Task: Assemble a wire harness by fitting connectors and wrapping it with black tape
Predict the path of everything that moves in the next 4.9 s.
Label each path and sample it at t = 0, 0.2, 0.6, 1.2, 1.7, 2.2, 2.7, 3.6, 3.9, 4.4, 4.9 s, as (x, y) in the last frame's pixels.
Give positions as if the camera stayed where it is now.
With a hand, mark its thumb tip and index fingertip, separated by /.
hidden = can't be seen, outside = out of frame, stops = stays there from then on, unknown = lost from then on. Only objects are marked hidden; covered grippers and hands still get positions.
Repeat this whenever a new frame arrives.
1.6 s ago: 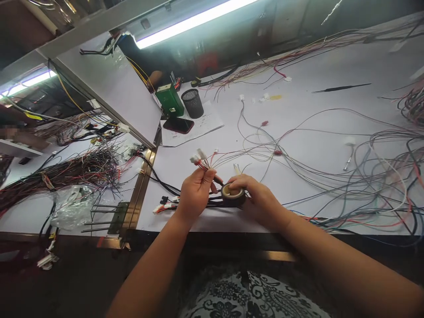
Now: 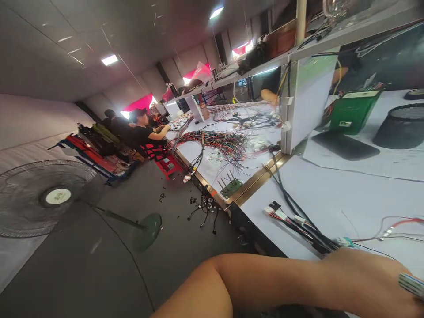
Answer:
multicolored wire harness: (407, 292) (397, 288) outside outside outside (421, 308) outside outside outside outside (409, 314)

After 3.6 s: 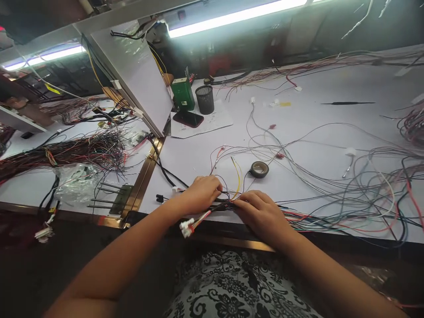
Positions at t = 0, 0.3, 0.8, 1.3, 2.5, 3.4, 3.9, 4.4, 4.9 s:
left hand: (220, 191)/(221, 194) (218, 201)/(225, 201) (227, 211)/(225, 205) (222, 206)/(221, 199) (203, 184)/(206, 186) (204, 222)/(207, 209) (212, 209)/(209, 211) (202, 194)/(202, 189) (199, 201)/(200, 190)
right hand: (240, 209)/(234, 204) (241, 207)/(236, 202) (239, 208)/(237, 197) (240, 208)/(234, 193) (235, 210)/(234, 200) (239, 211)/(236, 199) (238, 210)/(235, 197) (247, 208)/(231, 201) (248, 208)/(228, 201)

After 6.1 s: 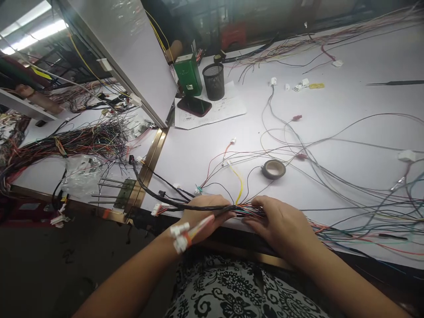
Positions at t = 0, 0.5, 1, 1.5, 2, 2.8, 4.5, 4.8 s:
multicolored wire harness: (239, 210) (241, 214) (241, 209) (241, 219) (238, 218) (234, 218) (230, 218) (234, 221)
white and teal connector: (198, 190) (198, 190) (198, 190) (198, 190) (198, 190) (198, 190) (197, 179) (199, 177)
left hand: (235, 213)/(228, 214) (242, 223)/(240, 220) (240, 213)/(237, 212) (241, 227)/(228, 223) (234, 224)/(237, 210) (224, 222)/(226, 213) (194, 180)/(205, 182) (198, 180)/(202, 173)
right hand: (249, 216)/(252, 204) (257, 213)/(249, 213) (251, 209)/(250, 211) (238, 191)/(234, 188) (233, 198)/(231, 192) (241, 200)/(232, 196) unknown

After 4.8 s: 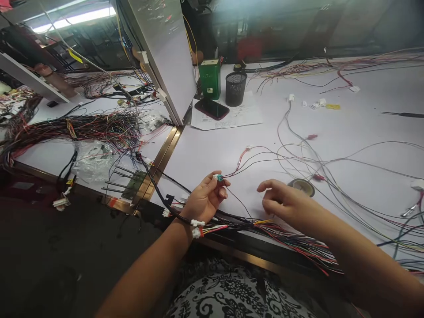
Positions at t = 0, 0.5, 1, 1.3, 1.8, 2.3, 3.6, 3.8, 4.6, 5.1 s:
white and teal connector: (218, 178) (215, 179) (217, 179) (218, 180) (220, 181) (223, 182) (212, 179) (213, 178) (220, 183) (223, 185)
left hand: (217, 180)/(220, 173) (215, 179)/(216, 178) (217, 180)/(219, 177) (217, 179)/(220, 177) (219, 180)/(221, 179) (223, 183)/(224, 181) (212, 177)/(214, 178) (212, 177)/(214, 177) (219, 184)/(222, 179) (221, 186)/(223, 180)
right hand: (264, 201)/(257, 196) (295, 200)/(287, 198) (233, 189)/(228, 186) (239, 188)/(234, 187) (235, 184)/(233, 186) (232, 185)/(232, 189) (281, 220)/(285, 231) (273, 202)/(272, 206) (233, 191)/(229, 194) (234, 193)/(232, 197)

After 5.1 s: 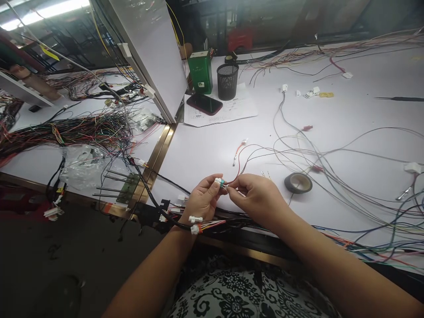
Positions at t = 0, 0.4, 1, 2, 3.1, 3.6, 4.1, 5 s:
left hand: (219, 183)/(220, 177) (222, 184)/(221, 177) (225, 183)/(225, 180) (218, 180)/(219, 176) (212, 184)/(210, 184) (215, 188)/(214, 188) (216, 188)/(215, 188) (213, 186)/(212, 178)
right hand: (232, 190)/(230, 194) (229, 188)/(229, 194) (233, 187)/(233, 192) (225, 190)/(223, 177) (270, 244)/(268, 246) (290, 265)/(297, 274) (293, 267)/(302, 277) (297, 233)/(304, 244)

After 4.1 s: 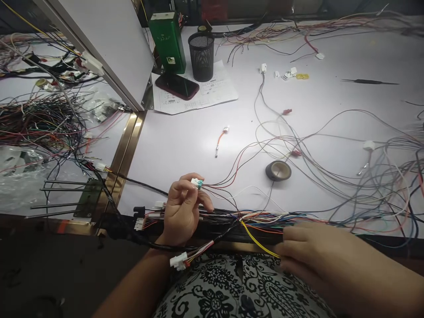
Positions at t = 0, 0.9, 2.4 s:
left hand: (196, 189)/(196, 190) (193, 187)/(190, 178) (200, 185)/(202, 178)
right hand: (280, 258)/(288, 266) (281, 221)/(288, 232) (223, 189)/(224, 194)

